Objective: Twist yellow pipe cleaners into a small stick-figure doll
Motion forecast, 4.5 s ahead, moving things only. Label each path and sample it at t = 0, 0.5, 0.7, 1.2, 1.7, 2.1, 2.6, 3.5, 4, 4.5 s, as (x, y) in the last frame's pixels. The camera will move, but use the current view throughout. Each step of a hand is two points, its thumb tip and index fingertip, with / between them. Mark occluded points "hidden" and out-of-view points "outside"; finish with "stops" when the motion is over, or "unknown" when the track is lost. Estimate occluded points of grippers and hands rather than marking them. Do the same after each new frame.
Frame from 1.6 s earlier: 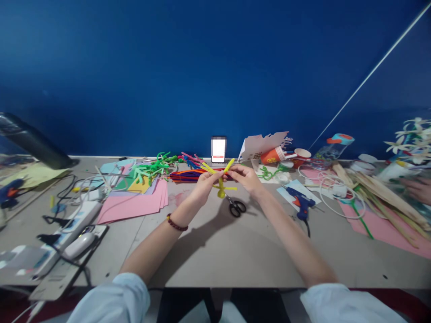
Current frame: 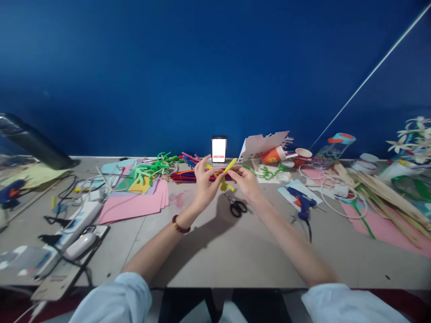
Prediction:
yellow pipe cleaner stick figure: (224, 178) (226, 183) (227, 186) (230, 179) (225, 174) (224, 177) (227, 184) (227, 182) (227, 177) (228, 184)
left hand: (224, 173)/(224, 173) (230, 177)/(228, 179) (231, 181)/(229, 182) (229, 189)/(231, 168) (224, 178)/(226, 174) (225, 176)/(226, 178) (232, 179)/(229, 180) (232, 180)/(228, 181) (229, 176)/(228, 180) (232, 181)/(230, 185)

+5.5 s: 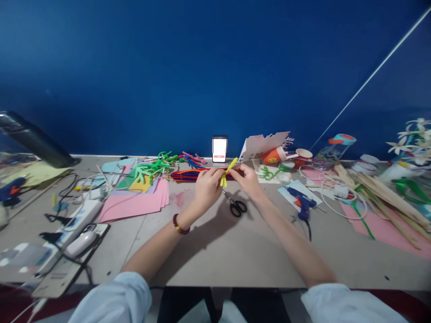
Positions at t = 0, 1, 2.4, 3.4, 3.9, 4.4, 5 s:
yellow pipe cleaner stick figure: (224, 176) (222, 178) (224, 175) (222, 197) (219, 188) (217, 176) (222, 183)
left hand: (220, 178)/(226, 175) (226, 173)/(227, 176) (226, 176)/(226, 178) (229, 198)/(226, 202) (223, 189)/(222, 193) (221, 171)/(221, 175) (227, 181)/(226, 185)
right hand: (229, 170)/(230, 172) (228, 171)/(227, 170) (229, 178)/(228, 178) (231, 194)/(231, 192) (225, 185)/(227, 186) (225, 175)/(227, 176) (227, 182)/(226, 182)

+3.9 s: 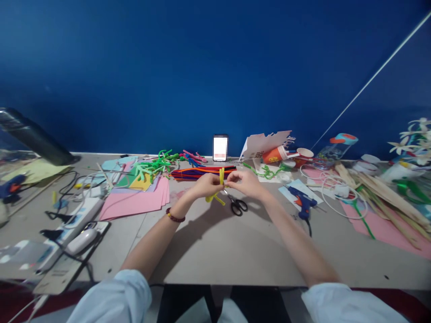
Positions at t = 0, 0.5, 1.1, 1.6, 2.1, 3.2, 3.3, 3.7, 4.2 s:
yellow pipe cleaner stick figure: (220, 187) (218, 175) (223, 182) (223, 183) (225, 175) (225, 191) (226, 195) (225, 188) (220, 184)
left hand: (224, 187)/(222, 191) (222, 170)/(222, 174) (228, 179)/(227, 183) (230, 180)/(228, 185) (226, 175)/(225, 181) (234, 189)/(231, 193) (234, 194)/(230, 197) (227, 190)/(226, 195) (226, 179)/(224, 184)
right hand: (226, 183)/(228, 185) (226, 174)/(227, 175) (227, 180)/(227, 181) (227, 181)/(228, 187) (229, 183)/(226, 184) (232, 185)/(232, 184) (232, 188)/(232, 187) (228, 184)/(228, 183) (230, 180)/(226, 180)

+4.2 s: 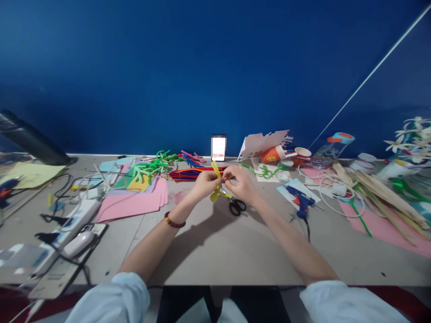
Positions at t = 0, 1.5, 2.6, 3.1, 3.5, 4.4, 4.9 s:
yellow pipe cleaner stick figure: (218, 184) (219, 174) (225, 175) (226, 175) (222, 174) (224, 197) (222, 179)
left hand: (225, 179)/(222, 184) (223, 171)/(222, 176) (222, 170)/(222, 168) (227, 175)/(225, 173) (224, 175)/(223, 176) (229, 195)/(228, 196) (216, 165)/(227, 172)
right hand: (228, 180)/(224, 180) (224, 172)/(224, 173) (229, 169)/(228, 170) (227, 170)/(227, 171) (226, 173)/(226, 175) (228, 189)/(225, 189) (229, 171)/(228, 172)

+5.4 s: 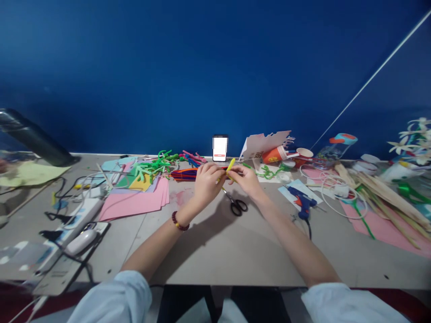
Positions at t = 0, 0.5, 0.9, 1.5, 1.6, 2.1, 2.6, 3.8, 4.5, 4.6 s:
yellow pipe cleaner stick figure: (226, 172) (227, 179) (229, 184) (227, 174) (227, 173) (224, 174) stops
left hand: (226, 175)/(226, 175) (231, 177)/(228, 180) (233, 181)/(233, 184) (226, 174)/(227, 174) (227, 173)/(228, 174) stops

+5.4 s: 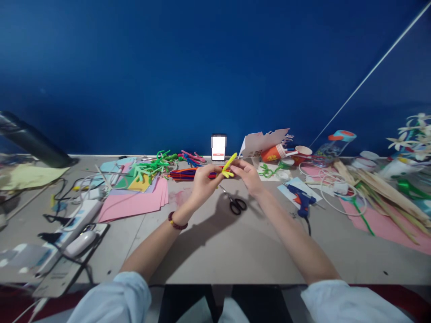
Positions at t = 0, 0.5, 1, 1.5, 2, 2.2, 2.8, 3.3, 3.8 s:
yellow pipe cleaner stick figure: (226, 170) (230, 179) (230, 189) (229, 186) (228, 183) (227, 183) (221, 183) (225, 185) (224, 178)
bundle of multicolored pipe cleaners: (188, 175) (188, 175) (188, 175) (188, 175) (188, 175) (188, 175) (202, 172) (197, 175) (198, 173)
left hand: (227, 173)/(225, 174) (234, 182)/(233, 180) (239, 190)/(232, 196) (235, 187)/(228, 193) (230, 187)/(225, 191) (230, 186)/(225, 190) (220, 186)/(218, 186) (221, 186)/(221, 188) (219, 178)/(220, 181)
right hand: (230, 167)/(228, 165) (232, 169)/(231, 168) (234, 169)/(230, 170) (230, 170)/(230, 169) (229, 170)/(229, 173) (232, 168)/(229, 170) (234, 177)/(232, 168) (227, 172)/(227, 173) (239, 162)/(236, 162)

